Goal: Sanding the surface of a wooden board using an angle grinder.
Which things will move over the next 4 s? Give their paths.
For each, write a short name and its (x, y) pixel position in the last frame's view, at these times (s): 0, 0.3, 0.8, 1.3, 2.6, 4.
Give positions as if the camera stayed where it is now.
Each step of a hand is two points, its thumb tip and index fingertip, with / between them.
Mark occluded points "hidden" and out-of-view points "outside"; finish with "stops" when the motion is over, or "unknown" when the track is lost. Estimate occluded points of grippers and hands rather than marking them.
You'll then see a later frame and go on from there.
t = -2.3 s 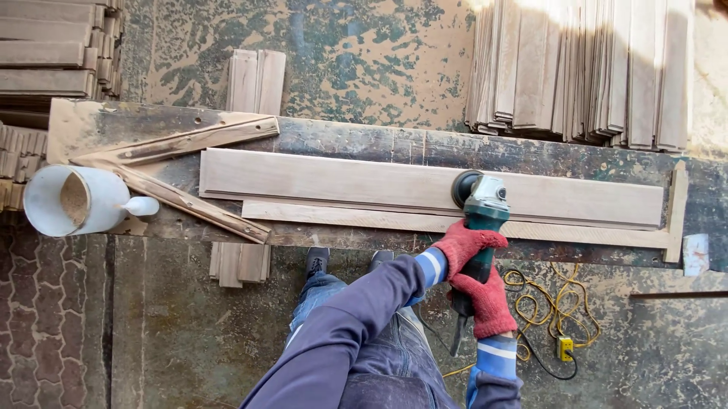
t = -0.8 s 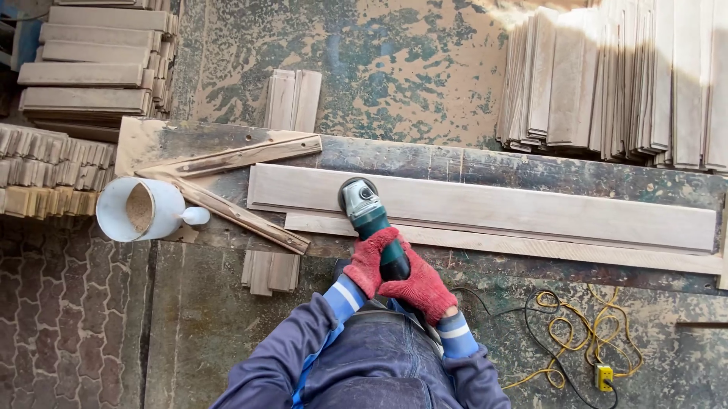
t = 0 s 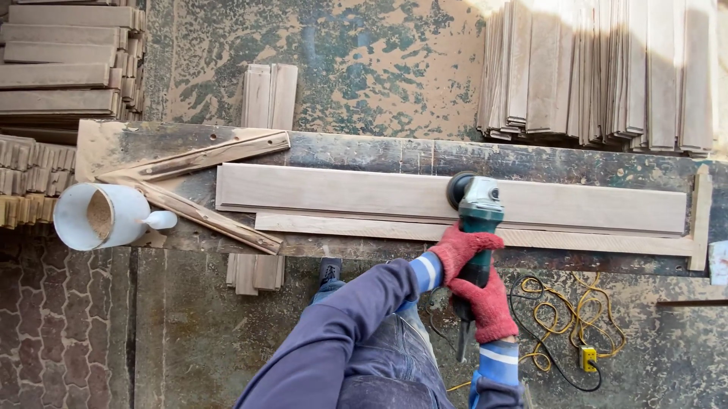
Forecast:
teal angle grinder: (477, 236) (449, 242) (450, 238) (456, 240) (473, 225) (445, 238)
left hand: (496, 243)/(489, 232) (469, 248)/(463, 238) (469, 243)/(465, 240) (474, 247)/(468, 240) (489, 229)/(485, 221) (459, 247)/(456, 237)
right hand: (455, 286)/(463, 271) (434, 293)/(444, 274) (433, 288)/(444, 265) (439, 293)/(452, 269) (455, 274)/(461, 259) (429, 292)/(440, 274)

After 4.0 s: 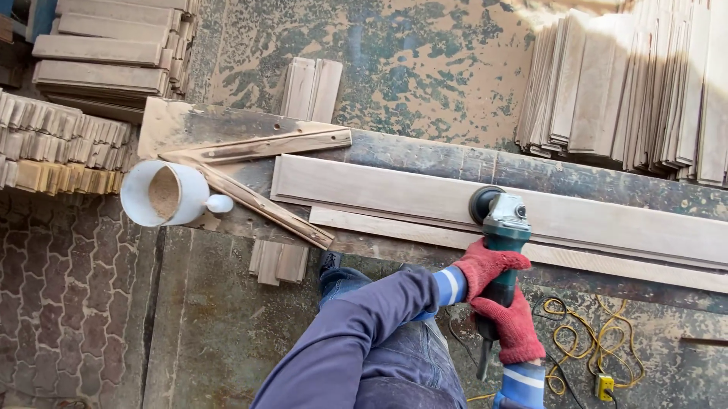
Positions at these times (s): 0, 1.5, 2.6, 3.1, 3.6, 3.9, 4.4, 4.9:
teal angle grinder: (502, 252) (495, 255) outside outside outside outside outside (709, 377)
long pale wooden board: (508, 214) (508, 214) (551, 192) outside outside (542, 174) (486, 202) (492, 208)
left hand: (522, 264)/(515, 252) (512, 270)/(511, 257) (556, 211)/(547, 176) outside outside (558, 197)/(546, 188) (483, 233)/(477, 211) (485, 214)/(472, 204)
right hand: (479, 305)/(488, 287) (463, 297)/(470, 284) outside outside outside outside outside outside/(628, 382)

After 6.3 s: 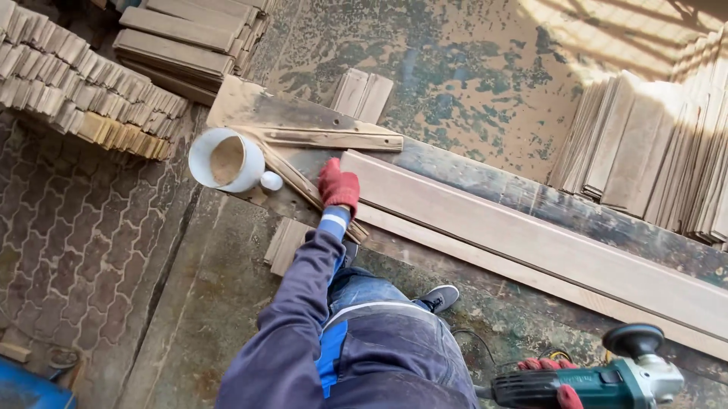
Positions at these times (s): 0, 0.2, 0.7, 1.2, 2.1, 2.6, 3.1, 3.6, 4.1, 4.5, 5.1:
teal angle grinder: (591, 384) (508, 345) (434, 279) (450, 276) (400, 245) (364, 232) (424, 259) (357, 238) (361, 233) (373, 235) (384, 238)
long pale wooden board: (546, 242) (539, 254) (520, 253) stops
left hand: (343, 176)/(338, 163) (355, 182)/(347, 167) (440, 295)/(450, 277) (462, 290)/(467, 276) (409, 254)/(412, 245) (377, 241)/(380, 236) (434, 272)/(438, 260) (370, 250)/(373, 248) (377, 241)/(376, 233) (389, 244)/(387, 235) (398, 242)/(399, 236)
right hand: (556, 402)/(558, 371) (481, 356)/(488, 327) (408, 320)/(423, 300) (417, 323)/(430, 311) (374, 293)/(386, 280) (348, 288)/(363, 271) (395, 305)/(406, 297) (339, 291)/(355, 276) (328, 280)/(353, 274) (337, 282)/(360, 278) (359, 284)/(378, 274)

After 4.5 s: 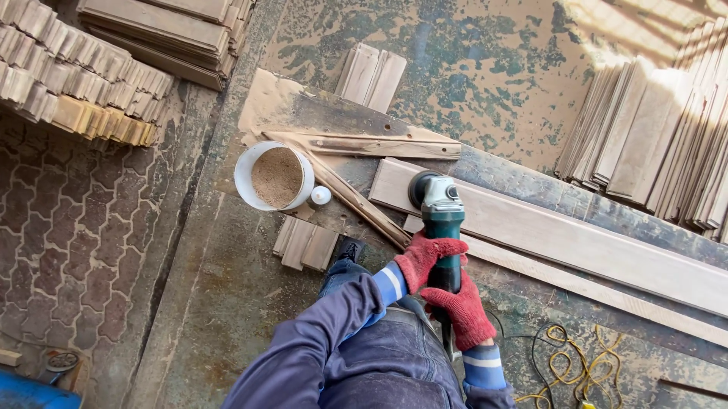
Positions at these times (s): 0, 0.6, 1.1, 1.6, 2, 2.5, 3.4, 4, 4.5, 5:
teal angle grinder: (442, 236) (458, 240) (442, 233) (413, 219) (460, 236) (419, 229) (477, 252) (467, 257) (440, 248) (425, 241)
left hand: (461, 246)/(449, 232) (477, 247)/(470, 237) (460, 242)/(457, 235) (436, 222)/(423, 215) (480, 245)/(468, 234) (436, 240)/(436, 234) (500, 269)/(493, 259) (488, 276)/(482, 264) (462, 264)/(459, 256) (455, 255)/(442, 244)
right hand: (417, 291)/(435, 283) (438, 290)/(450, 276) (425, 287)/(433, 271) (398, 276)/(417, 265) (430, 285)/(448, 279) (414, 291)/(420, 264) (457, 309)/(465, 294) (448, 316)/(455, 297) (430, 311)/(436, 283) (410, 301)/(425, 281)

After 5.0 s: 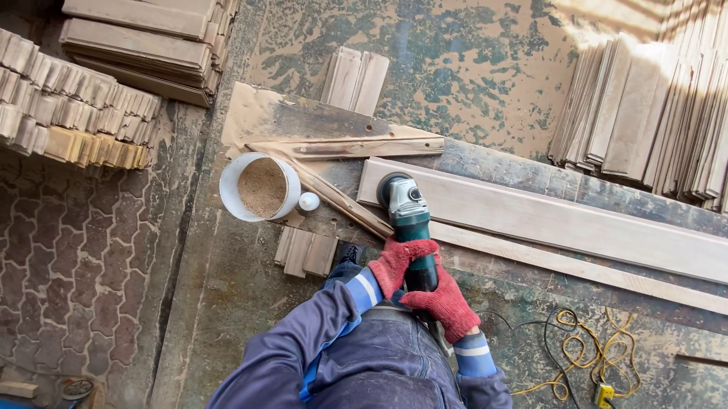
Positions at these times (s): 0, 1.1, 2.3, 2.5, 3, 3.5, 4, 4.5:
teal angle grinder: (413, 236) (470, 240) (516, 257) (519, 271) (438, 227) (496, 240) (471, 236) (452, 233)
left hand: (443, 248)/(431, 238) (487, 252)/(483, 245) (540, 266)/(527, 254) (540, 281)/(527, 267) (461, 223)/(444, 220) (522, 245)/(508, 237) (492, 238)/(477, 231) (467, 234)/(464, 228)
right hand: (402, 298)/(418, 276) (442, 292)/(447, 282) (475, 294)/(488, 289) (488, 287)/(497, 287) (425, 266)/(437, 253) (473, 269)/(482, 267) (448, 268)/(459, 265) (439, 272)/(441, 260)

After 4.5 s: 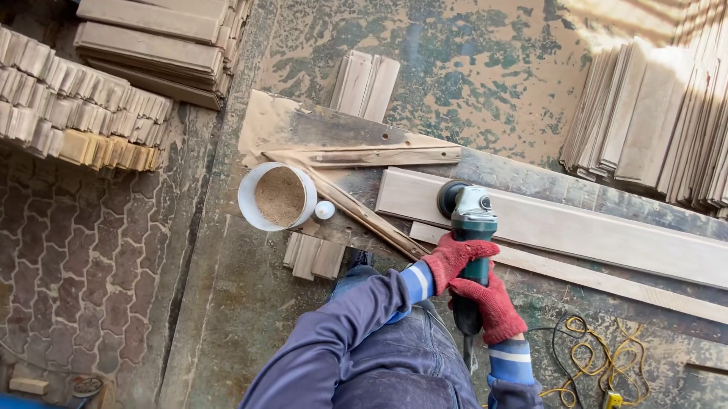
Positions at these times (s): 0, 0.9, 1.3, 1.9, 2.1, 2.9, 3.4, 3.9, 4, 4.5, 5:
teal angle grinder: (472, 247) (419, 237) (428, 238) (413, 238) (424, 222) (421, 231) (400, 246) (478, 242) (490, 250) (416, 226) (507, 248)
left hand: (489, 249)/(485, 242) (433, 230)/(425, 232) (443, 244)/(439, 236) (445, 236)/(425, 227) (439, 225)/(438, 217) (435, 233)/(434, 227) (417, 244)/(416, 251) (497, 251)/(495, 238) (507, 258)/(502, 248) (439, 222)/(429, 216) (528, 259)/(517, 245)
right hand: (457, 286)/(459, 273) (407, 280)/(422, 266) (413, 281)/(427, 270) (399, 279)/(415, 267) (403, 262)/(418, 256) (405, 270)/(419, 260) (388, 293)/(405, 277) (458, 279)/(459, 272) (467, 284)/(465, 277) (395, 266)/(410, 255) (470, 278)/(482, 271)

